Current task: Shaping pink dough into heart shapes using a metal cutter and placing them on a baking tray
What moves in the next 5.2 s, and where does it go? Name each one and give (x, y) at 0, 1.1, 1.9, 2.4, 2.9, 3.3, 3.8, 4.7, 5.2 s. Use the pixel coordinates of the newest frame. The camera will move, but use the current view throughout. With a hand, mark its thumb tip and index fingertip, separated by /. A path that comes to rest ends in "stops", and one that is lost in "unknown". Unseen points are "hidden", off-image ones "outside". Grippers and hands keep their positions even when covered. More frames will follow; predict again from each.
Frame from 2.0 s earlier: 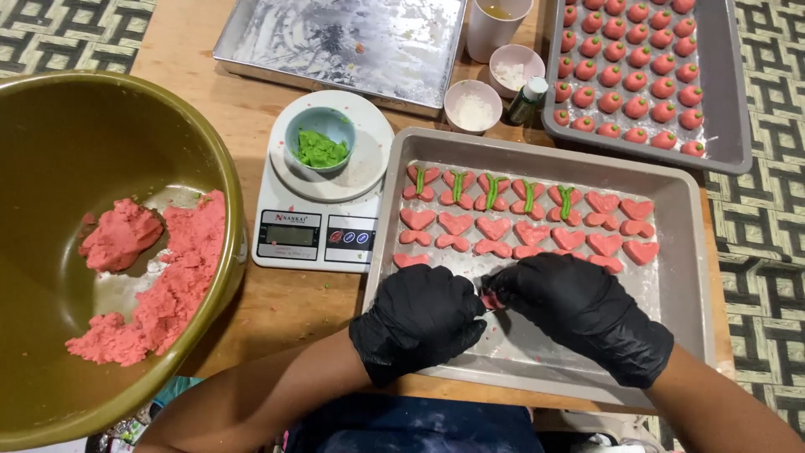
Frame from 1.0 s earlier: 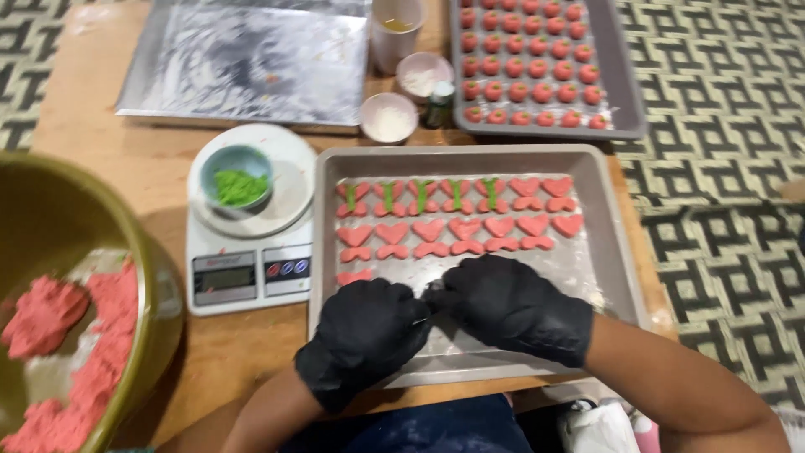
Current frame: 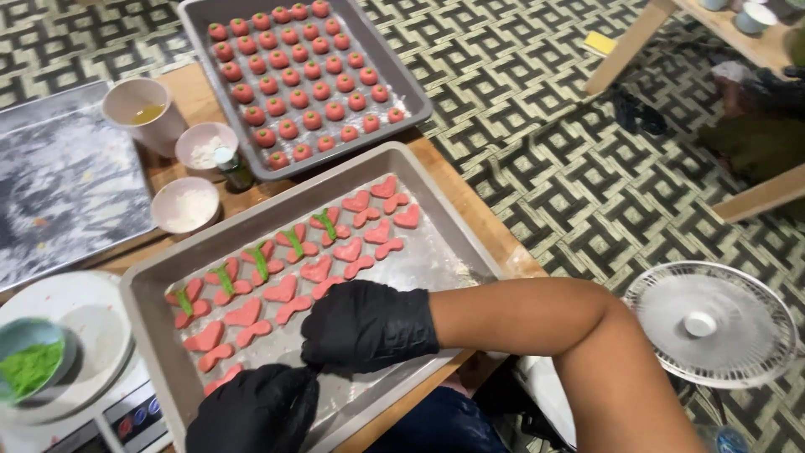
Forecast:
small piece of pink dough: hidden hidden hidden hidden hidden outside outside (191, 443) (332, 354)
left hand: (310, 386)/(304, 389) (291, 391)/(278, 391) outside outside outside outside outside outside outside
right hand: (316, 357)/(326, 350) (318, 358)/(305, 347) outside outside outside outside outside (89, 419)/(149, 431) (338, 366)/(314, 354)

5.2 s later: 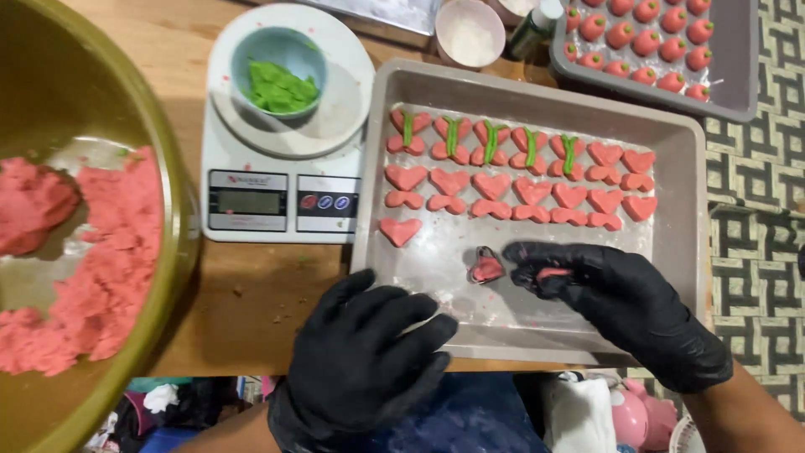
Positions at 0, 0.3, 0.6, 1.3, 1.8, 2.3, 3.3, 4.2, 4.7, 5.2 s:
small piece of pink dough: (552, 273) (517, 257) (483, 272) (486, 266) (488, 268) (483, 269) (485, 264) (480, 272) stops
left hand: (447, 351)/(448, 322) (488, 364)/(479, 292) (477, 346)/(477, 280) (466, 357)/(482, 285) (464, 356)/(480, 285) (464, 349)/(481, 290) (466, 352)/(480, 287) (468, 345)/(471, 281) (462, 340)/(470, 283) (445, 310)/(466, 276)
right hand: (553, 289)/(526, 259) (527, 280)/(503, 235) (502, 284)/(482, 256) (498, 281)/(481, 241) (493, 283)/(479, 245) (501, 278)/(482, 246) (531, 297)/(505, 260) (546, 279)/(482, 250) (555, 265)/(482, 247) (496, 280)/(454, 247)

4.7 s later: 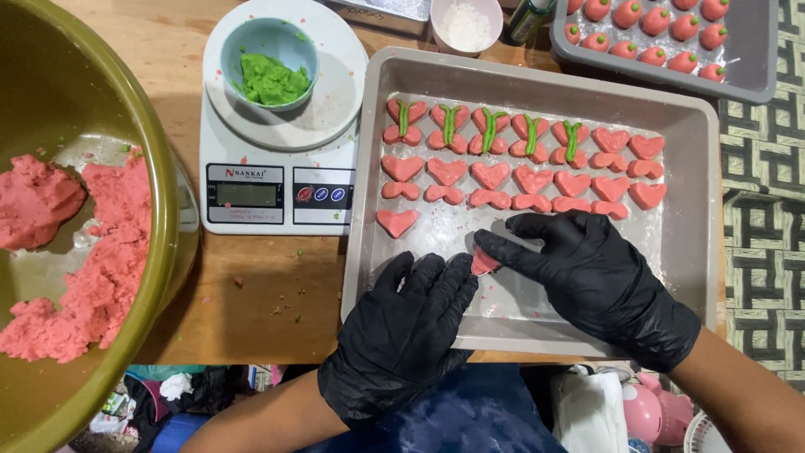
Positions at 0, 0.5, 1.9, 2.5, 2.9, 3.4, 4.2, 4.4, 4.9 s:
left hand: (464, 329)/(472, 272) (447, 299)/(468, 264) (455, 289)/(467, 262) (449, 287)/(464, 255) (452, 319)/(470, 265) (448, 278)/(438, 273) (455, 281)/(438, 281) stops
right hand: (561, 254)/(485, 236) (500, 269)/(457, 235) (563, 260)/(507, 238) (525, 289)/(489, 277) (518, 285)/(486, 279) (479, 267)/(468, 245) (549, 281)/(492, 260) (537, 294)/(491, 281) (503, 290)/(484, 296)

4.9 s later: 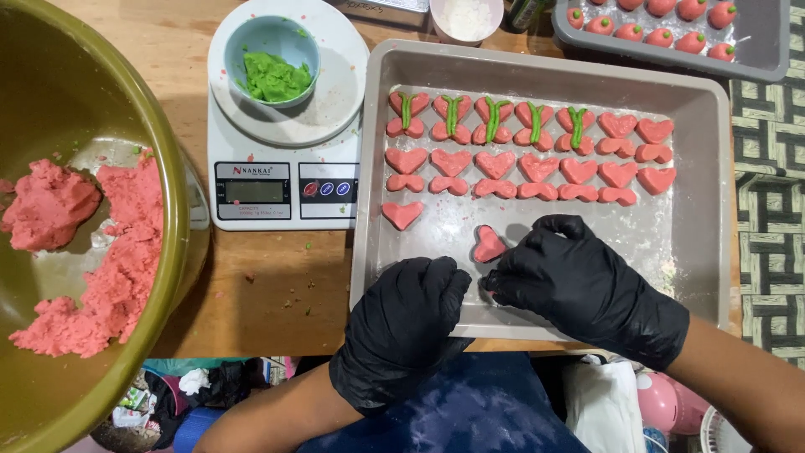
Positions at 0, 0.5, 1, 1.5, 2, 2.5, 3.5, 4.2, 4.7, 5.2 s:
left hand: (460, 275)/(443, 278) (459, 276)/(443, 276) (459, 275)/(443, 275) (461, 276)/(446, 271) (463, 282)/(448, 264) (452, 289)/(460, 268) (461, 306)/(462, 269) (470, 324)/(463, 276) (469, 326)/(465, 279) (467, 336)/(465, 284)
right hand: (508, 281)/(488, 287) (510, 239)/(489, 237) (522, 244)/(481, 247) (523, 243)/(473, 242) (556, 246)/(486, 230) (566, 240)/(483, 217) (538, 243)/(475, 241) (567, 239)/(489, 220) (545, 242)/(483, 225) (552, 235)/(492, 210)

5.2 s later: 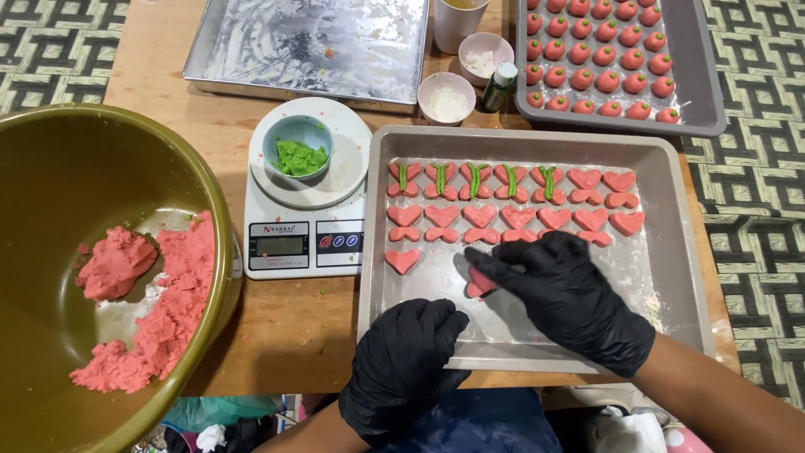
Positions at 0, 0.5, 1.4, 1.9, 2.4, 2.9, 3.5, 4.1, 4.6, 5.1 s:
right hand: (531, 274)/(475, 254) (500, 285)/(492, 271) (501, 294)/(474, 269) (494, 327)/(464, 285) (489, 322)/(462, 286) (489, 312)/(466, 273) (488, 305)/(467, 264) (489, 301)/(472, 260) stops

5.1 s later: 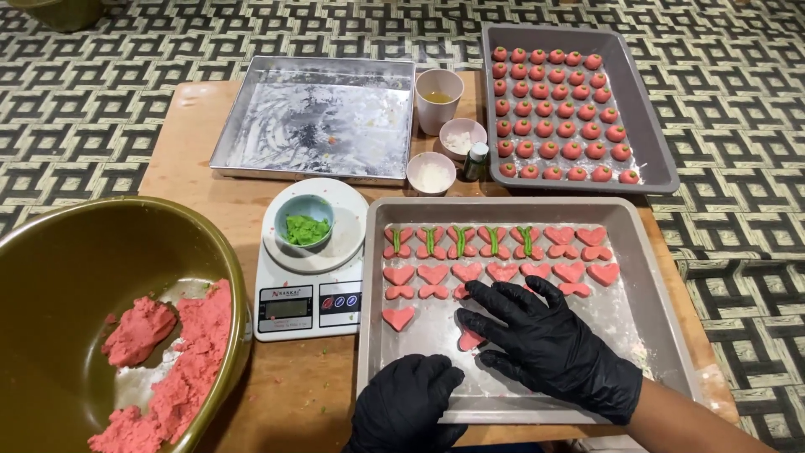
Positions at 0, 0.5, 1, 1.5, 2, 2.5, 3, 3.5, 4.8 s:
left hand: (456, 422)/(457, 370) (472, 417)/(452, 381) (458, 383)/(449, 378) (465, 415)/(448, 382) (466, 415)/(454, 370) (463, 426)/(455, 367) (467, 410)/(461, 353) (471, 421)/(464, 355) (468, 420)/(465, 355)
right hand: (480, 353)/(462, 316) (478, 368)/(450, 316) (485, 351)/(454, 312) (483, 351)/(455, 317) (504, 320)/(486, 298) (477, 363)/(459, 322) (483, 357)/(465, 312) (480, 375)/(471, 328) (495, 341)/(481, 329)

